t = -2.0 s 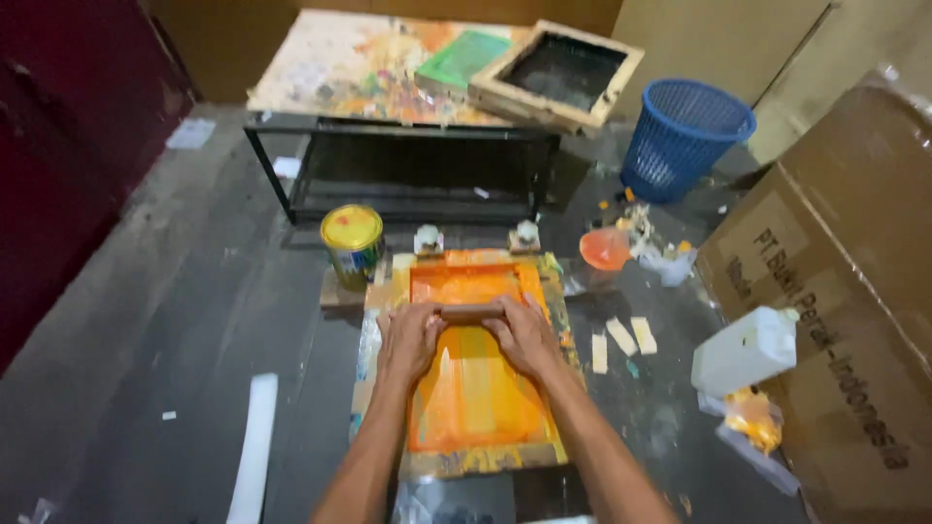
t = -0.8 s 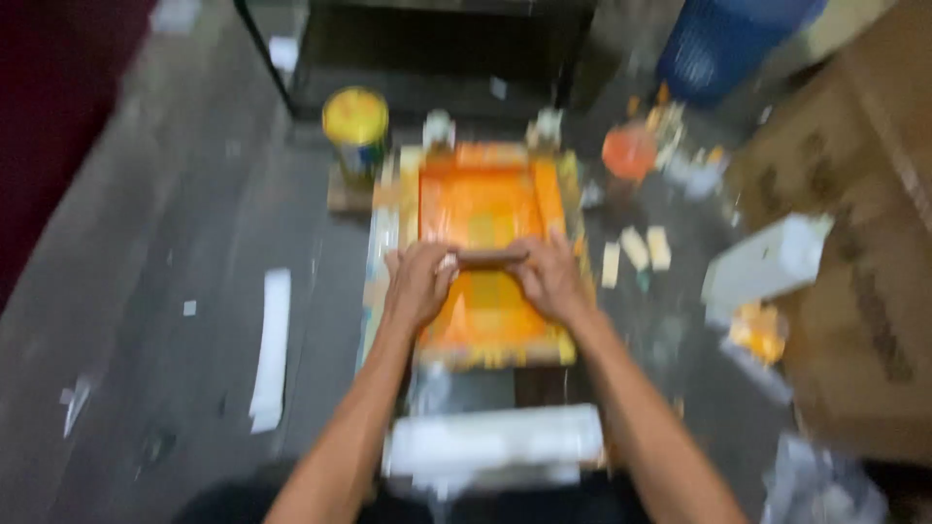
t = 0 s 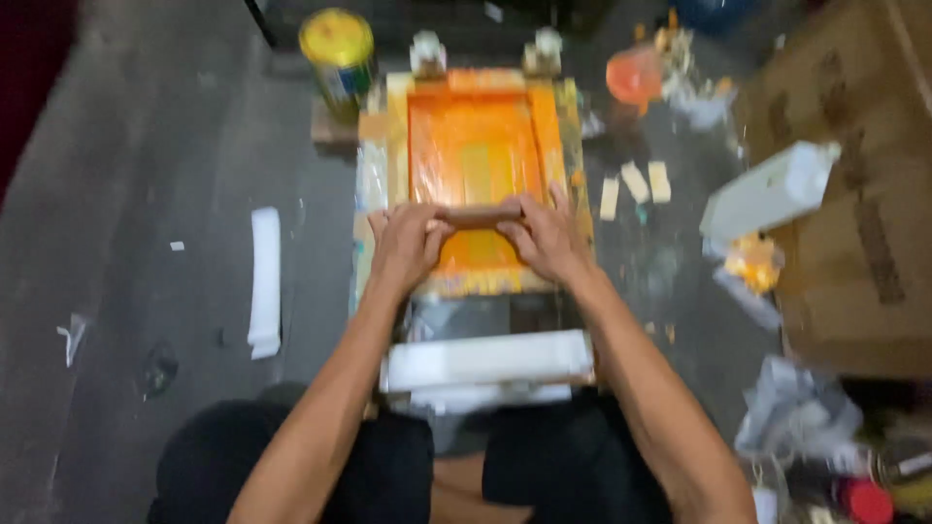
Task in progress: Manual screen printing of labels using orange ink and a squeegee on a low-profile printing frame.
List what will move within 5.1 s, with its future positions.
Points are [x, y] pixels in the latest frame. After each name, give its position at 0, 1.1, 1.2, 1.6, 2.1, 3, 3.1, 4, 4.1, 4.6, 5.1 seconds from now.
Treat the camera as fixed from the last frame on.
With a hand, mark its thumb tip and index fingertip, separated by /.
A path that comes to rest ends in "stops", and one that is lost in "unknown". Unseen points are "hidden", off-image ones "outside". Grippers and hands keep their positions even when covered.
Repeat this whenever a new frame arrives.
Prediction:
wooden squeegee: [478, 215] [481, 173] [481, 177] [482, 224] [483, 211] [483, 210] [483, 227] [482, 164] [483, 162] [484, 240] [481, 229]
left hand: [443, 228]/[448, 222] [446, 182]/[454, 178] [446, 189]/[452, 183] [450, 238]/[454, 230] [442, 225]/[451, 215] [442, 223]/[447, 219] [443, 238]/[448, 235] [442, 175]/[449, 172] [444, 173]/[450, 170] [444, 248]/[446, 250] [445, 235]/[451, 225]
right hand: [505, 225]/[514, 216] [503, 180]/[505, 176] [504, 188]/[509, 181] [509, 232]/[510, 222] [515, 225]/[515, 213] [510, 219]/[508, 208] [507, 235]/[508, 224] [506, 169]/[504, 166] [508, 170]/[507, 161] [507, 243]/[507, 238] [508, 236]/[506, 229]

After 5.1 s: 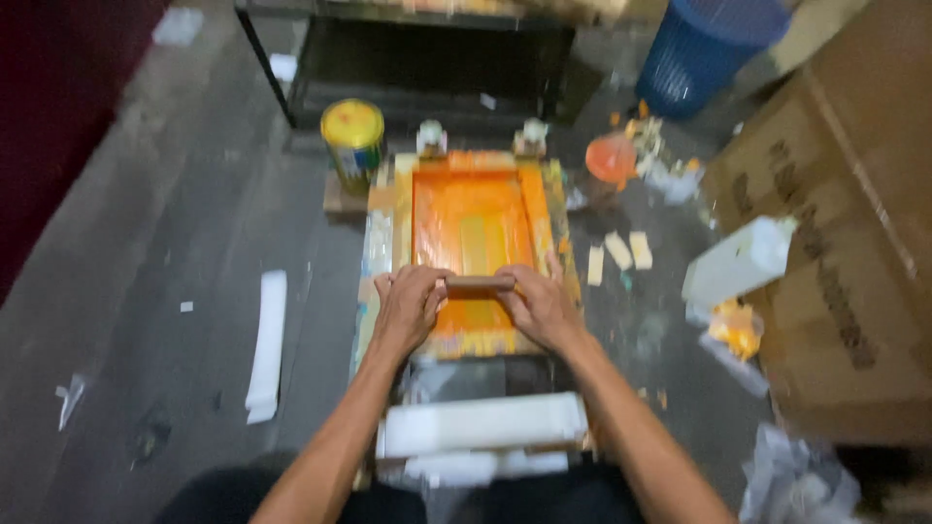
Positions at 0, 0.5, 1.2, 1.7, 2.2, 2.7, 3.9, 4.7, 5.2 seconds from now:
wooden squeegee: [478, 284] [476, 240] [481, 301] [475, 257] [476, 268] [484, 301] [482, 300] [479, 247] [479, 275]
left hand: [445, 289]/[450, 280] [441, 245]/[450, 243] [446, 311]/[452, 300] [441, 264]/[450, 253] [440, 276]/[447, 271] [450, 308]/[453, 303] [445, 301]/[449, 301] [443, 251]/[454, 244] [445, 278]/[452, 273]
right hand: [503, 291]/[500, 284] [501, 247]/[495, 240] [500, 308]/[501, 298] [507, 261]/[496, 254] [491, 280]/[497, 270] [498, 309]/[505, 299] [507, 305]/[501, 291] [508, 255]/[498, 245] [496, 285]/[499, 268]

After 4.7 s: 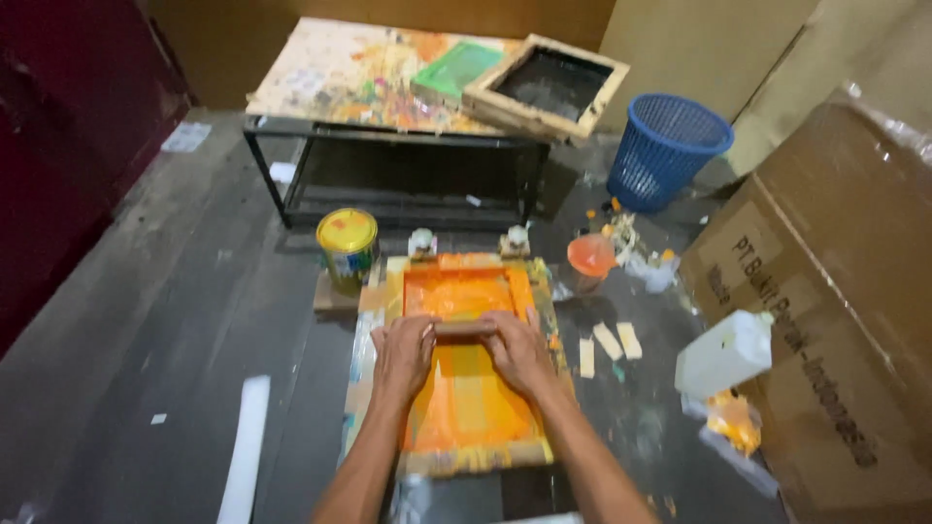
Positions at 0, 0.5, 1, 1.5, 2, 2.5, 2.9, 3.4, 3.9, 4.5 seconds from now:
wooden squeegee: [463, 327] [463, 361] [461, 406] [461, 322] [456, 369] [459, 393] [457, 329] [456, 343] [462, 452] [459, 301]
left hand: [429, 333]/[439, 325] [431, 360]/[438, 354] [431, 397]/[435, 392] [433, 332]/[441, 320] [428, 365]/[436, 358] [426, 372]/[431, 374] [428, 336]/[437, 324] [431, 347]/[438, 342] [436, 419]/[437, 411] [428, 323]/[437, 311]
right hand: [490, 334]/[481, 326] [480, 365]/[483, 349] [483, 397]/[481, 385] [486, 331]/[479, 318] [482, 369]/[480, 353] [492, 385]/[485, 371] [482, 339]/[476, 324] [484, 352]/[482, 338] [497, 415]/[491, 401] [484, 325]/[476, 307]

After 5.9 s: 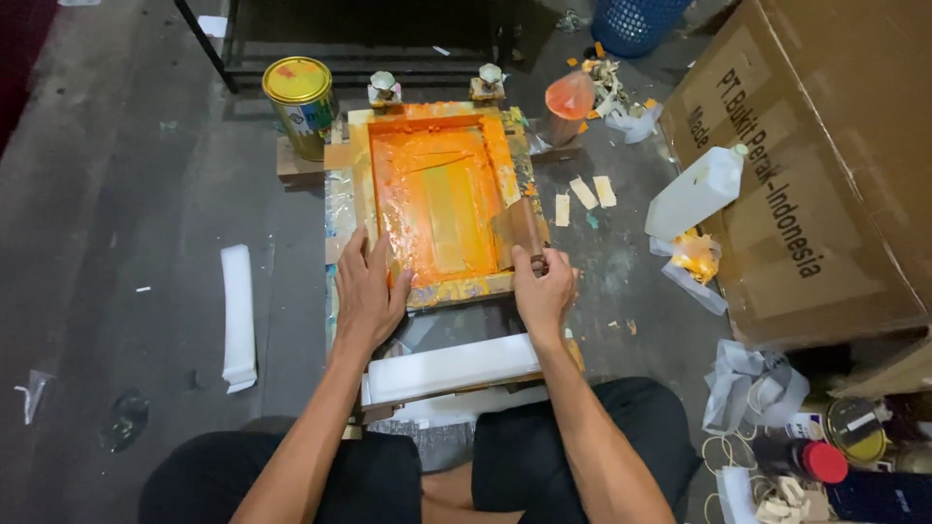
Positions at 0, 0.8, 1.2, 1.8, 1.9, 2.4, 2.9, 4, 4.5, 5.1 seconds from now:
orange-inked wooden screen frame: [440, 204] [443, 201] [433, 167] [431, 137] [433, 137] [437, 134] [432, 173] [434, 197] stops
translucent white label strip: hidden hidden [448, 264] [439, 239] [441, 239] [426, 245] [462, 349] [290, 203] [227, 269] [212, 279]
left hand: [411, 268]/[390, 235] [409, 310]/[373, 259] [384, 238]/[334, 199] [375, 175]/[294, 113] [374, 173]/[293, 112] [374, 175]/[296, 116] [384, 250]/[350, 233] [276, 242]/[294, 267] [217, 293]/[228, 297] [186, 307]/[204, 313]
right hand: [514, 249]/[529, 266] [558, 252]/[563, 247] [506, 295]/[502, 290] [462, 307]/[454, 290] [458, 307]/[454, 294] [450, 307]/[463, 314] [530, 303]/[523, 311] [299, 270]/[275, 254] [234, 279]/[237, 279] [226, 308]/[227, 300]

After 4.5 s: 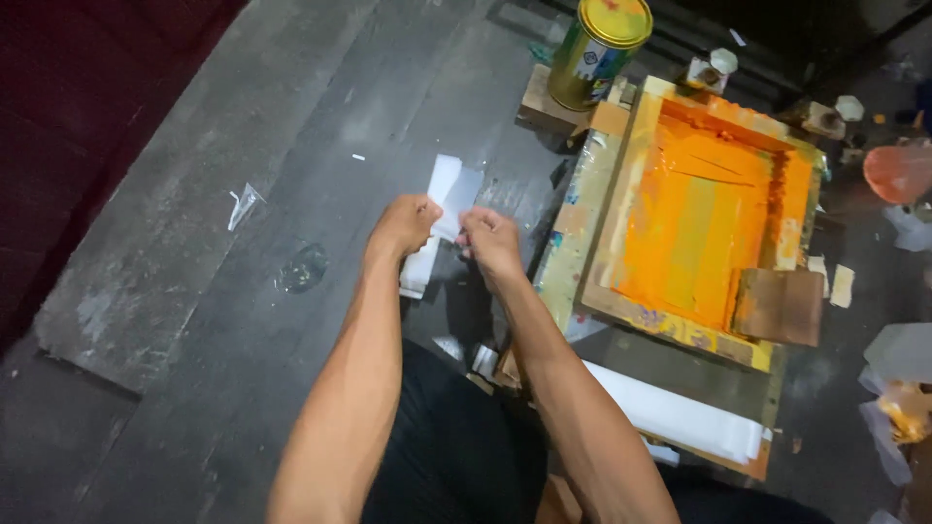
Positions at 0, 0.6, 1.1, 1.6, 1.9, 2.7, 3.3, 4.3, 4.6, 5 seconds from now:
orange-inked wooden screen frame: [705, 221] [705, 221] [705, 221] [705, 221] [705, 221] [705, 221] [705, 221] [705, 221] [683, 243] [727, 224]
translucent white label strip: [459, 201] [431, 196] [426, 220] [426, 216] [449, 212] hidden hidden hidden hidden hidden
translucent white label strip: hidden hidden hidden hidden hidden [646, 425] [684, 406] [684, 408] [729, 440] [749, 419]
left hand: [432, 214]/[437, 222] [393, 209]/[399, 219] [409, 213]/[411, 224] [408, 209]/[410, 223] [456, 204]/[461, 198] [607, 414]/[614, 395] [620, 358]/[621, 353] [610, 335]/[613, 331] [601, 341]/[591, 305] [674, 302]/[656, 266]
right hand: [465, 217]/[463, 215] [433, 233]/[434, 224] [428, 251]/[436, 247] [430, 245]/[434, 246] [507, 238]/[500, 233] [675, 432]/[680, 416] [735, 445]/[749, 425] [757, 481]/[751, 459] [796, 522]/[794, 495] [794, 516]/[787, 491]

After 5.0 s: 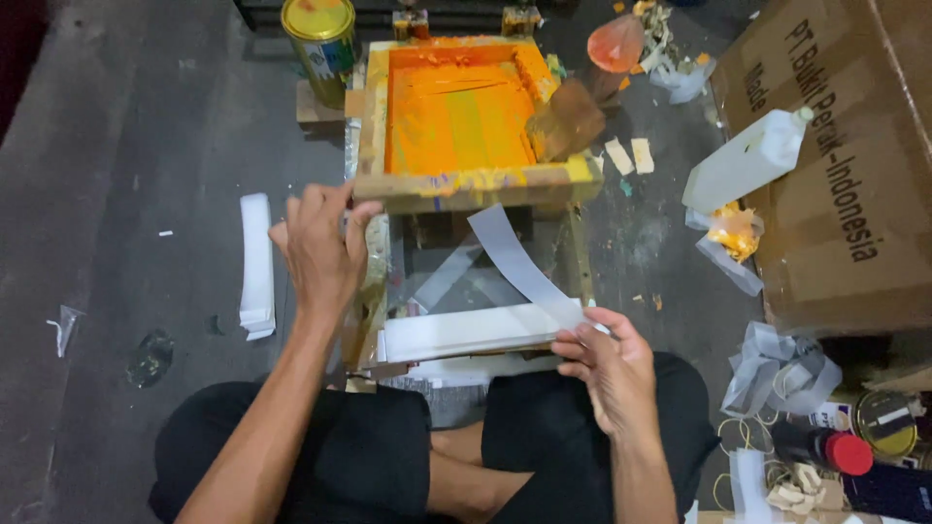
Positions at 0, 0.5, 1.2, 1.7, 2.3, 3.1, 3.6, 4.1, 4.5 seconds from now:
orange-inked wooden screen frame: [469, 122] [475, 83] [479, 80] [482, 81] [480, 82] [484, 83] [483, 90] [470, 147] [471, 149]
translucent white label strip: [521, 269] [474, 226] [474, 195] [475, 197] [473, 195] [474, 196] [474, 199] hidden hidden
left hand: [379, 201]/[360, 179] [363, 123]/[349, 110] [362, 116]/[347, 101] [364, 113]/[349, 98] [366, 118]/[350, 100] [366, 118]/[351, 102] [370, 131]/[355, 113] [400, 257]/[385, 237] [401, 259]/[391, 241]
right hand: [587, 328]/[587, 312] [521, 274]/[519, 261] [464, 258]/[475, 229] [459, 269]/[474, 239] [457, 266]/[475, 234] [458, 268]/[476, 236] [466, 273]/[478, 247] [504, 283]/[496, 268] [509, 279]/[503, 262]

